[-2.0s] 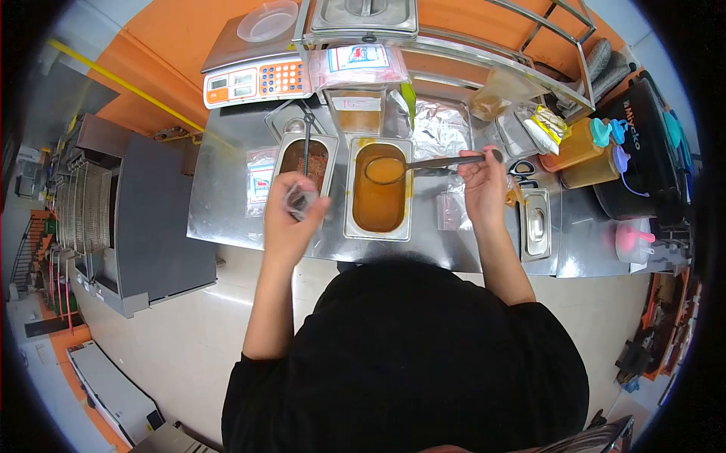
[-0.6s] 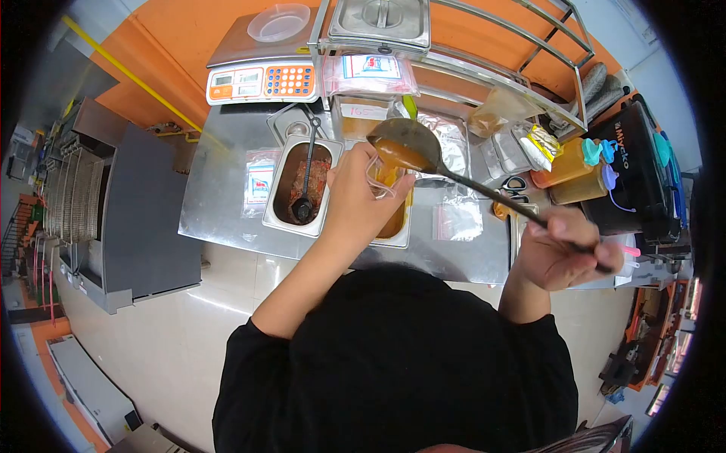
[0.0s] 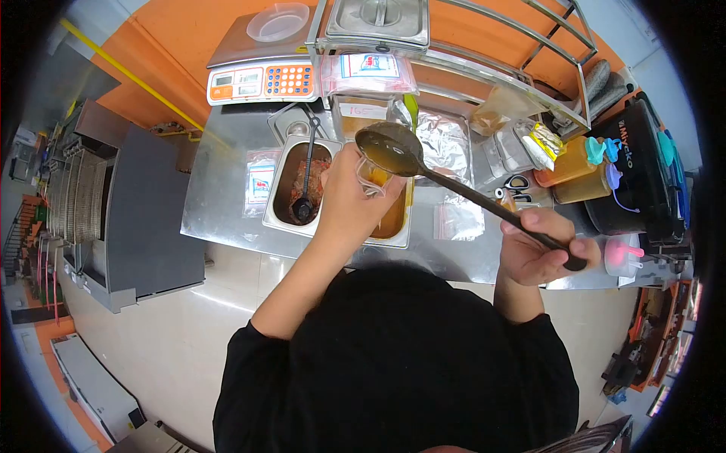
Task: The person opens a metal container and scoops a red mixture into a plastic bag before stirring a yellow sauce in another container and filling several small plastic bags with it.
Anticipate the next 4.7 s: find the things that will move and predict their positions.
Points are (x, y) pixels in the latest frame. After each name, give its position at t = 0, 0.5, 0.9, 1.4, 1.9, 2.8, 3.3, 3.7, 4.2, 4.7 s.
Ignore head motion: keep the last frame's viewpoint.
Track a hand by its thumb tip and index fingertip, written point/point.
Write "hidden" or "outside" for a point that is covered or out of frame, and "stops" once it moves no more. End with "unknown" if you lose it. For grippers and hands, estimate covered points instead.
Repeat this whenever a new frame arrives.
black long-handled ladle: (459, 188) (435, 184) (423, 182) stops
small clear zip bag: (374, 177) (335, 193) (403, 221) (454, 234) (467, 253) (523, 258) (512, 217) (506, 213) stops
small clear zip bag: hidden hidden hidden hidden hidden hidden hidden (476, 217) (519, 240) (523, 249)
left hand: (403, 181)/(379, 151) (322, 177)/(337, 155) (428, 222)/(425, 205) (463, 229)/(464, 228) (478, 246)/(486, 242) (534, 264)/(542, 261) (520, 239)/(523, 236) (470, 218)/(473, 202) (509, 236)/(516, 229) (514, 253)/(509, 257)
right hand: (564, 268)/(572, 240) (487, 182)/(489, 173) (436, 223)/(442, 209) (478, 235)/(487, 227) (498, 261)/(505, 263) (550, 270)/(554, 269) (532, 219)/(536, 212) (545, 216)/(548, 205) (530, 241)/(530, 235) (537, 236)/(539, 232)

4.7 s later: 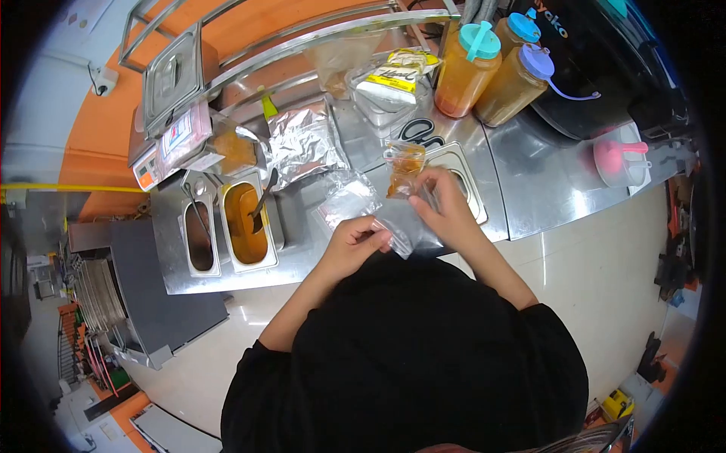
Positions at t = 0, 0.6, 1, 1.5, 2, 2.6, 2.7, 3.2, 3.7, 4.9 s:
black long-handled ladle: (263, 198) (263, 198) (263, 198) (263, 198) (263, 198) (263, 198) (263, 198) (244, 210) (268, 215) (261, 181)
small clear zip bag: (399, 226) (355, 240) (304, 250) (261, 270) (243, 268) (228, 267) (213, 265) (154, 267) (153, 270) (203, 244)
left hand: (389, 235)/(387, 241) (356, 246)/(353, 251) (302, 265)/(286, 245) (276, 290)/(275, 248) (250, 283)/(246, 252) (247, 287)/(248, 262) (231, 279)/(231, 254) (165, 260)/(155, 252) (163, 261)/(153, 257) (216, 241)/(198, 229)
right hand: (413, 203)/(420, 195) (364, 249)/(372, 242) (321, 252)/(331, 249) (275, 281)/(266, 271) (266, 277)/(264, 273) (243, 279)/(225, 277) (235, 269)/(211, 269) (236, 202)/(233, 189) (276, 176)/(272, 174) (296, 155)/(292, 146)

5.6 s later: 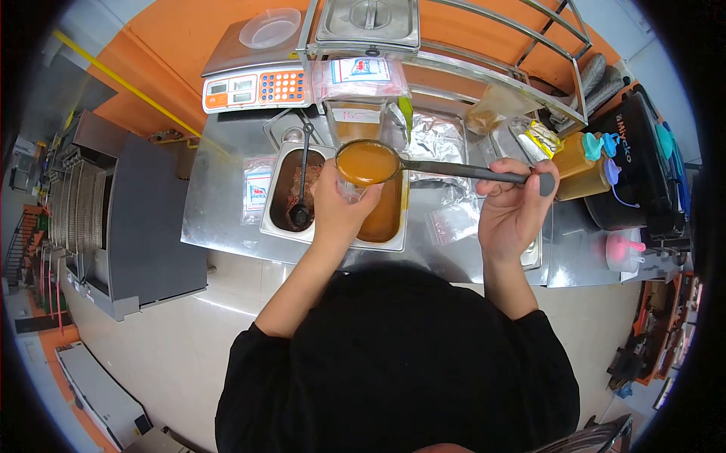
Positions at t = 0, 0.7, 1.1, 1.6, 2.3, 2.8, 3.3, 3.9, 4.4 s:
black long-handled ladle: (442, 169) (445, 199) (428, 237) (449, 176) (410, 162) stops
small clear zip bag: (352, 189) (355, 189) (346, 198) (354, 187) (377, 225) (407, 207) (406, 218) stops
left hand: (379, 182)/(358, 164) (381, 187)/(360, 156) (377, 187)/(361, 176) (378, 193)/(355, 163) (381, 239)/(386, 179) (389, 207)/(382, 203) (404, 217)/(398, 212) (401, 222)/(395, 216) (409, 221)/(407, 214)
right hand: (541, 180)/(540, 163) (557, 266)/(563, 238) (507, 296)/(495, 292) (539, 214)/(543, 200) (399, 219)/(398, 205) (432, 205)/(436, 203) (421, 216)/(426, 213) (426, 213)/(432, 211) (423, 220)/(427, 213)

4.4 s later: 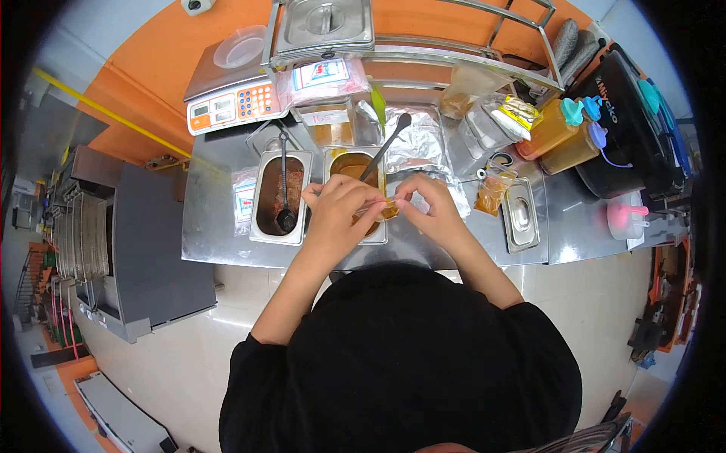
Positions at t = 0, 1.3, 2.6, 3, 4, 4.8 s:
small clear zip bag: (387, 210) (430, 226) (477, 179) stops
small clear zip bag: hidden hidden (440, 210) (433, 236) (434, 243) (411, 221)
left hand: (381, 208)/(377, 202) (443, 224)/(442, 220) (421, 218)/(417, 207) (436, 238)/(417, 236) (424, 231)/(418, 226) (420, 241)/(417, 194)
right hand: (397, 207)/(399, 200) (471, 226)/(475, 223) (440, 201)/(438, 194) (435, 226)/(439, 228) (428, 225)/(432, 228) (423, 222)/(417, 212)

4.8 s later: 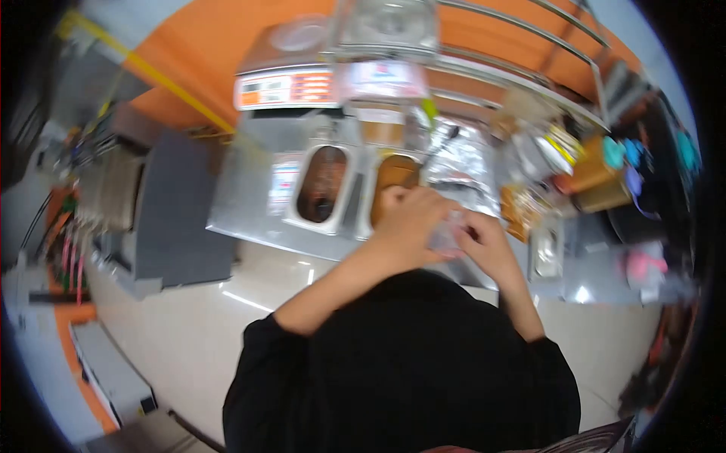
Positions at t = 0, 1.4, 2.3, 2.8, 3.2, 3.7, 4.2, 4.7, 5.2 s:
black long-handled ladle: (425, 161) (421, 181) (448, 184) (462, 159) (470, 155) (477, 163) (468, 181) (471, 155) (414, 163)
small clear zip bag: (447, 234) (274, 215) (338, 200) (383, 184) (396, 181) (393, 181) (385, 180) (375, 186) (399, 217)
left hand: (452, 256)/(458, 209) (295, 214)/(280, 199) (353, 202)/(341, 185) (396, 186)/(381, 168) (413, 179)/(393, 150) (411, 181)/(395, 152) (403, 178)/(386, 150) (376, 194)/(370, 157) (386, 240)/(413, 164)
right hand: (457, 238)/(453, 226) (439, 154)/(433, 156) (501, 164)/(493, 162) (540, 150)/(533, 141) (567, 154)/(556, 136) (607, 199)/(601, 167) (597, 251)/(591, 211) (547, 170)/(541, 156) (412, 217)/(413, 196)

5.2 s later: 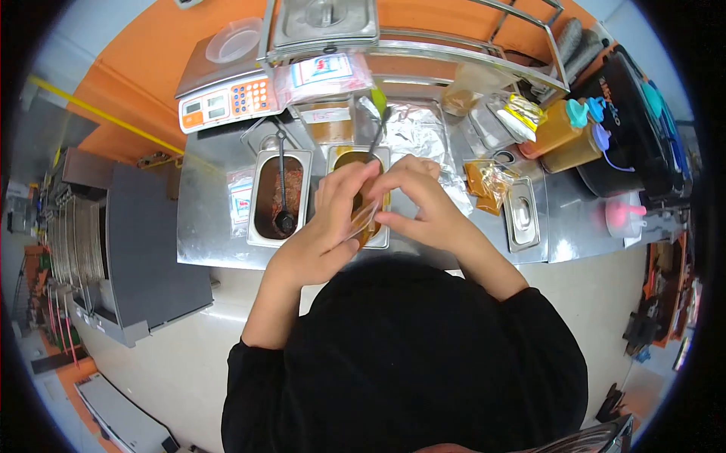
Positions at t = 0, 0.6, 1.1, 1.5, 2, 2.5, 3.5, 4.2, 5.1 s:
small clear zip bag: (364, 219) (426, 230) (476, 238) (489, 205) stops
small clear zip bag: hidden hidden hidden (453, 204) (474, 210) (472, 214) (420, 226) (411, 234) (455, 233)
left hand: (356, 250)/(369, 165) (421, 228)/(428, 224) (486, 235)/(490, 232) (442, 209)/(442, 203) (472, 202)/(476, 202) (475, 208)/(472, 218) (411, 243)/(408, 236) (409, 232)/(401, 226) (472, 274)/(498, 243)
right hand: (378, 221)/(375, 199) (439, 232)/(447, 224) (507, 235)/(507, 231) (515, 203)/(517, 182) (500, 189)/(499, 194) (505, 186)/(513, 180) (420, 236)/(419, 241) (414, 225)/(416, 226) (464, 249)/(462, 256)

